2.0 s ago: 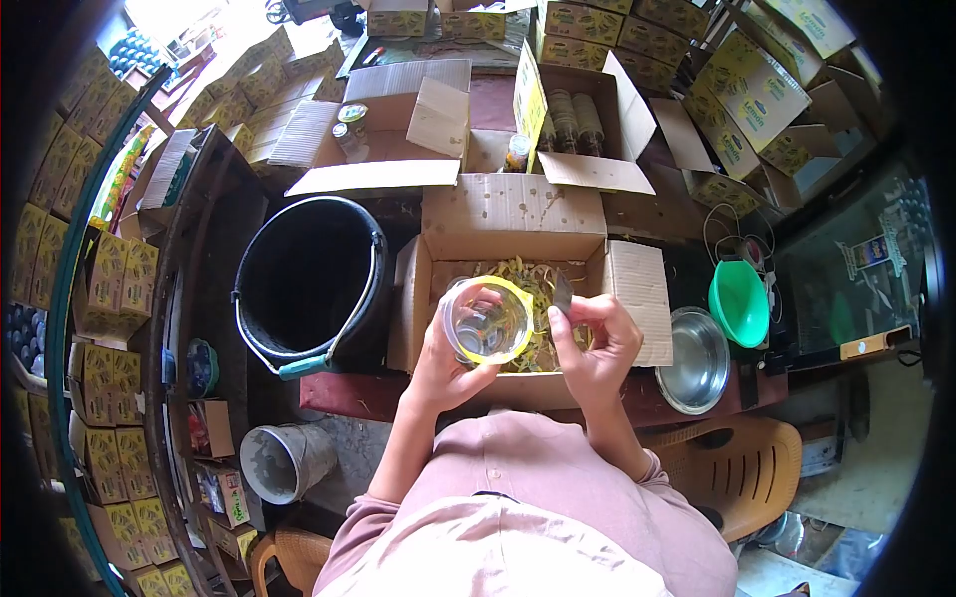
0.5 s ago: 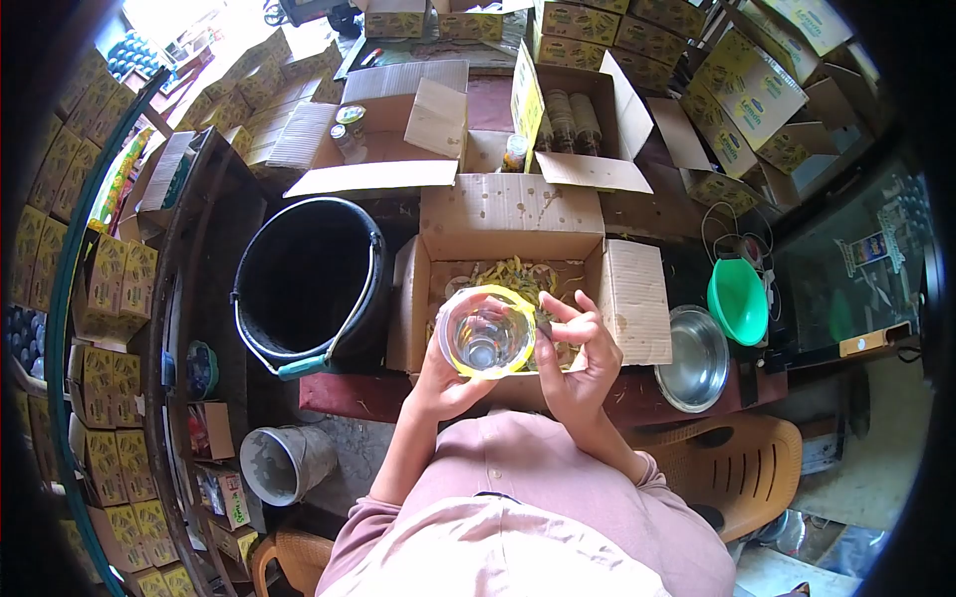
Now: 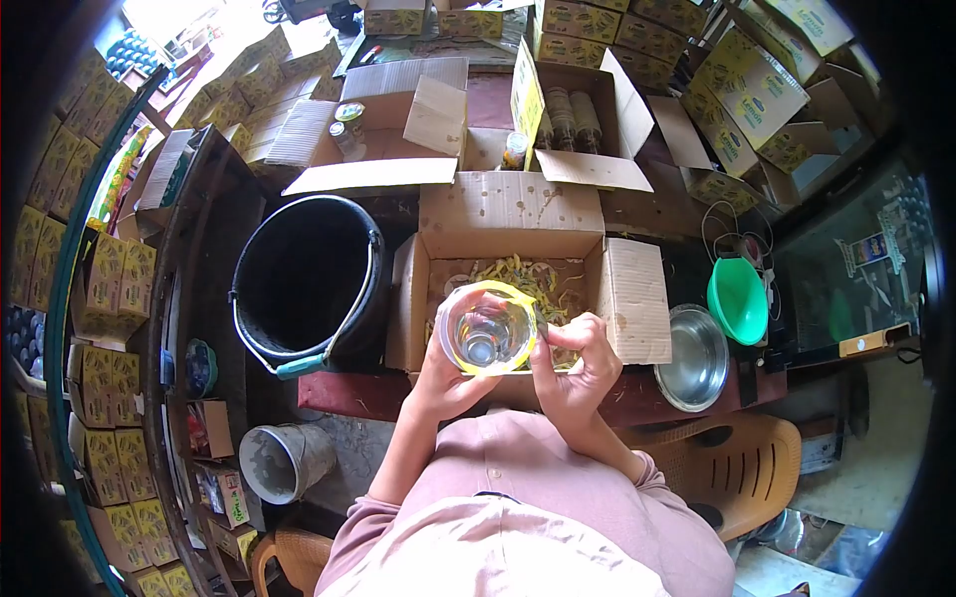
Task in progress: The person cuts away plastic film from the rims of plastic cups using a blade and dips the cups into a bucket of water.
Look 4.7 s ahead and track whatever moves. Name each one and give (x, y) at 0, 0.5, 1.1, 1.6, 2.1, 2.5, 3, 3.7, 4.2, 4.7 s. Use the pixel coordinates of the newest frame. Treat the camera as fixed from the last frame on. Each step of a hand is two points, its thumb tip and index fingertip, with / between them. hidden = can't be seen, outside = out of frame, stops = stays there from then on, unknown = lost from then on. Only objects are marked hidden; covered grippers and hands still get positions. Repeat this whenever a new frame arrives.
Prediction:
clear plastic cup with yellow rim: (487, 330) (493, 338) (488, 347) (483, 341) (495, 353) (490, 342) (497, 355) (492, 332) (501, 344) (498, 349)
left hand: (504, 366)/(478, 294) (507, 375)/(492, 300) (514, 391)/(501, 314) (517, 376)/(479, 302) (520, 386)/(500, 316) (516, 378)/(493, 313) (514, 394)/(505, 321) (502, 365)/(496, 301) (516, 380)/(502, 309) (510, 394)/(507, 314)
right hand: (538, 337)/(546, 336) (542, 329)/(549, 327) (539, 336)/(546, 332) (537, 336)/(546, 334) (542, 335)/(548, 330) (537, 335)/(548, 335) (537, 332)/(545, 327) (540, 331)/(549, 316) (541, 333)/(561, 296) (536, 333)/(558, 287)

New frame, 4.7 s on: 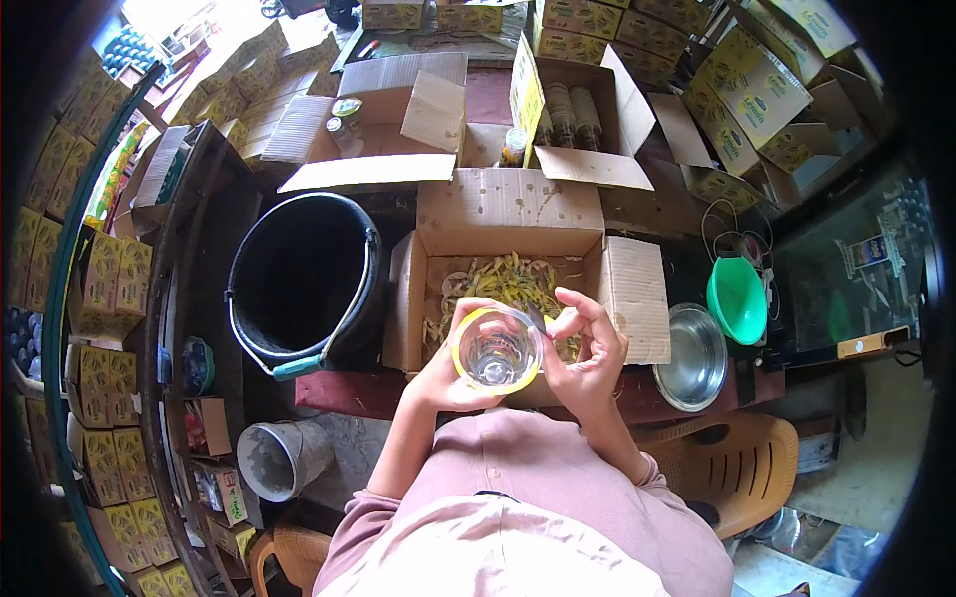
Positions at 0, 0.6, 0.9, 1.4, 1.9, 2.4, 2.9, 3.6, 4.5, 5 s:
clear plastic cup with yellow rim: (497, 352) (493, 358) (494, 360) (474, 354) (473, 341) (305, 293) (278, 295) (454, 132) hidden hidden
small metal blade: (538, 321) (535, 326) (532, 326) (544, 321) (552, 318) (559, 322) (561, 334) (564, 314) (570, 286) (561, 287)
left hand: (509, 397)/(506, 317) (507, 397)/(509, 335) (503, 405)/(511, 343) (485, 403)/(499, 342) (502, 366)/(483, 311) (268, 306)/(291, 271) (261, 312)/(272, 279) (464, 124)/(439, 118) (520, 156)/(517, 155) (516, 150)/(504, 134)
right hand: (536, 336)/(559, 291) (535, 341)/(556, 295) (532, 336)/(555, 294) (571, 350)/(556, 320) (561, 334)/(559, 289) (566, 337)/(570, 298) (564, 349)/(567, 316) (569, 329)/(571, 296) (575, 300)/(577, 272) (564, 301)/(566, 273)

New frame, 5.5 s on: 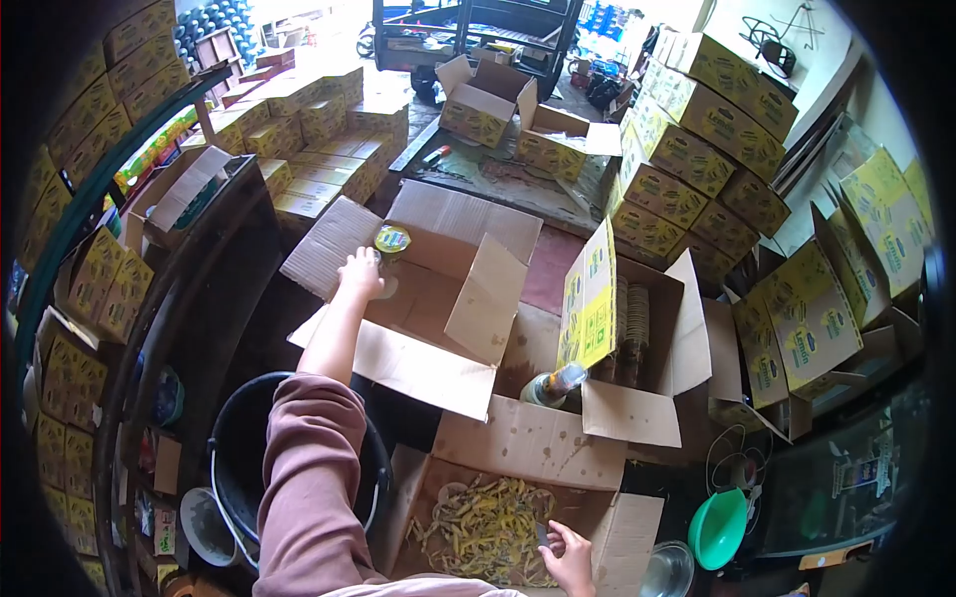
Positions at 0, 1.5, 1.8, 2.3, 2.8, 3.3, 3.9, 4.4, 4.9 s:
small metal blade: (542, 534) (590, 577) (522, 567) (293, 548) hidden hidden (302, 525) (277, 513) (268, 502)
clear plastic cup with yellow lemon film lid: (376, 279) (286, 468) (279, 474) (298, 489) (298, 502) (303, 500) (303, 493) (303, 474) (304, 474)
left hand: (380, 285)/(366, 248) (256, 506)/(290, 478) (285, 523)/(275, 492) (297, 546)/(283, 502) (288, 556)/(280, 505) (292, 555)/(286, 501) (298, 552)/(285, 489) (298, 514)/(266, 470) (298, 515)/(270, 471)
right hand: (543, 547)/(551, 523) (575, 591)/(593, 573) (517, 578)/(531, 558) (317, 556)/(289, 545) (295, 546)/(264, 536) (299, 546)/(267, 536) (344, 537)/(311, 531) (304, 528)/(280, 512) (292, 516)/(273, 503)

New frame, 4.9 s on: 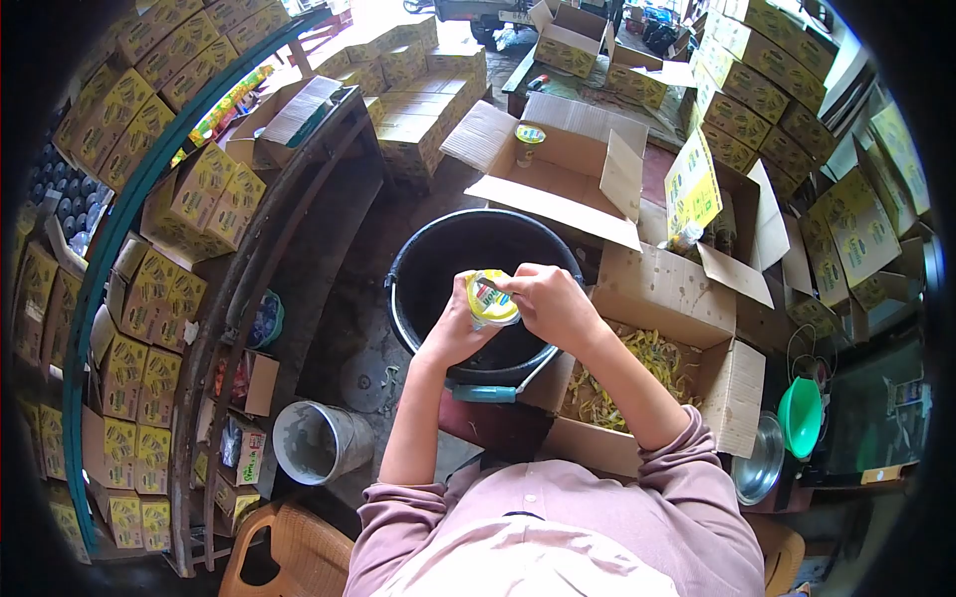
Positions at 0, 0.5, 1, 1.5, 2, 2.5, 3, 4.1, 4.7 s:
small metal blade: (494, 285) (502, 297) (530, 313) (677, 405) (704, 427) (712, 426) (708, 420) (700, 422) (699, 422)
clear plastic cup with yellow lemon film lid: (488, 301) (491, 302) (489, 303) (463, 307) (441, 298) (453, 277) (454, 272) (452, 270) (467, 319)
left hand: (502, 320)/(481, 274) (499, 320)/(480, 273) (501, 319)/(479, 277) (480, 318)/(494, 282) (464, 315)/(467, 303) (460, 315)/(467, 276) (457, 310)/(464, 272) (479, 299)/(462, 265) (481, 328)/(464, 305)
right hand: (520, 297)/(502, 285) (536, 309)/(515, 302) (563, 327)/(543, 317) (679, 421)/(686, 401) (703, 443)/(710, 426) (709, 444)/(717, 426) (707, 438)/(714, 420) (698, 439)/(705, 422) (698, 437)/(704, 420)

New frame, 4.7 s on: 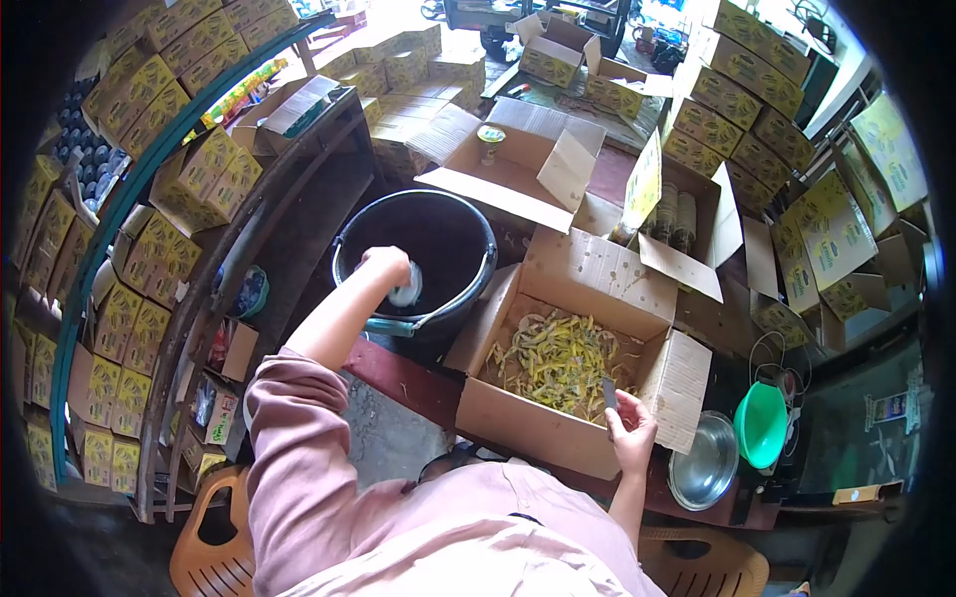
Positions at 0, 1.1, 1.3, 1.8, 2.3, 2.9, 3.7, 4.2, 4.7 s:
small metal blade: (609, 396) (638, 383) (637, 383) (638, 362) (635, 328) (627, 324) (650, 337) (650, 341) (642, 346)
clear plastic cup with yellow lemon film lid: (397, 281) (397, 286) (393, 294) (473, 244) (589, 319) (595, 320) (606, 339) (603, 345) (609, 355)
left hand: (406, 288)/(397, 270) (408, 295)/(386, 285) (404, 299)/(379, 292) (494, 251)/(480, 223) (583, 348)/(582, 297) (591, 352)/(582, 296) (602, 369)/(603, 318) (599, 382)/(600, 338) (602, 391)/(611, 352)
right hand: (608, 411)/(616, 394) (633, 403)/(646, 384) (632, 401)/(644, 384) (627, 385)/(642, 365) (657, 347)/(657, 334) (651, 347)/(651, 333) (660, 349)/(664, 317) (655, 353)/(662, 322) (647, 357)/(656, 325)

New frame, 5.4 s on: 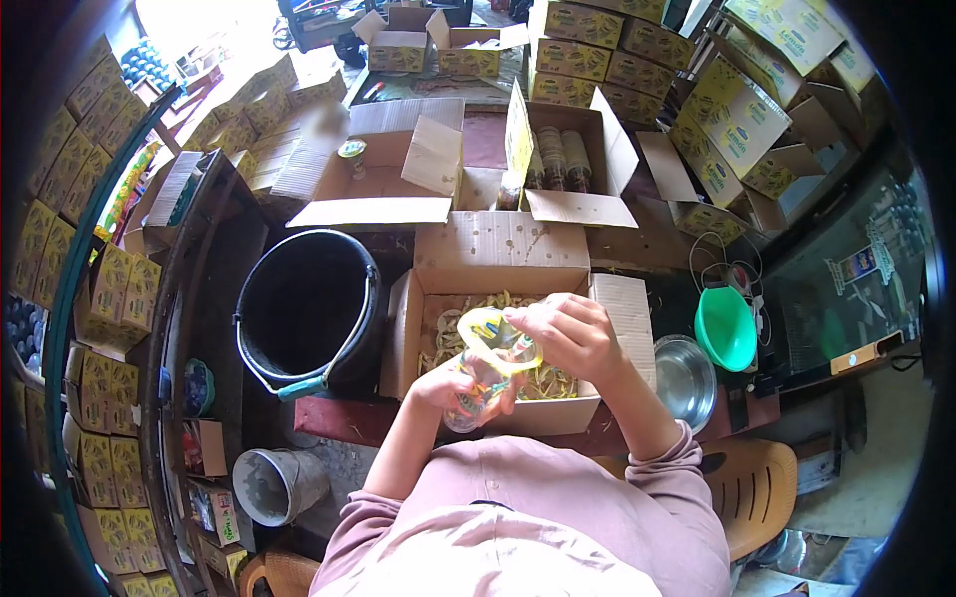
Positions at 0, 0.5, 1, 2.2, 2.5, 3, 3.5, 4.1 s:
small metal blade: (508, 333) (520, 310) (520, 310) (510, 305) (531, 305) (521, 315) (543, 310) (522, 326)
clear plastic cup with yellow lemon film lid: (487, 366) (496, 340) (495, 329) (504, 317) (500, 322) (507, 325) (500, 326) (505, 333)
left hand: (466, 382)/(518, 370) (478, 353)/(495, 310) (508, 360)/(480, 311) (499, 348)/(484, 292) (503, 349)/(479, 296) (512, 359)/(498, 305) (502, 363)/(493, 308) (509, 372)/(509, 318)
right hand: (525, 336)/(510, 313) (544, 322)/(538, 309) (549, 317)/(540, 312) (551, 319)/(553, 313) (552, 320)/(561, 311) (553, 327)/(559, 318) (564, 323)/(561, 314) (554, 335)/(554, 327)

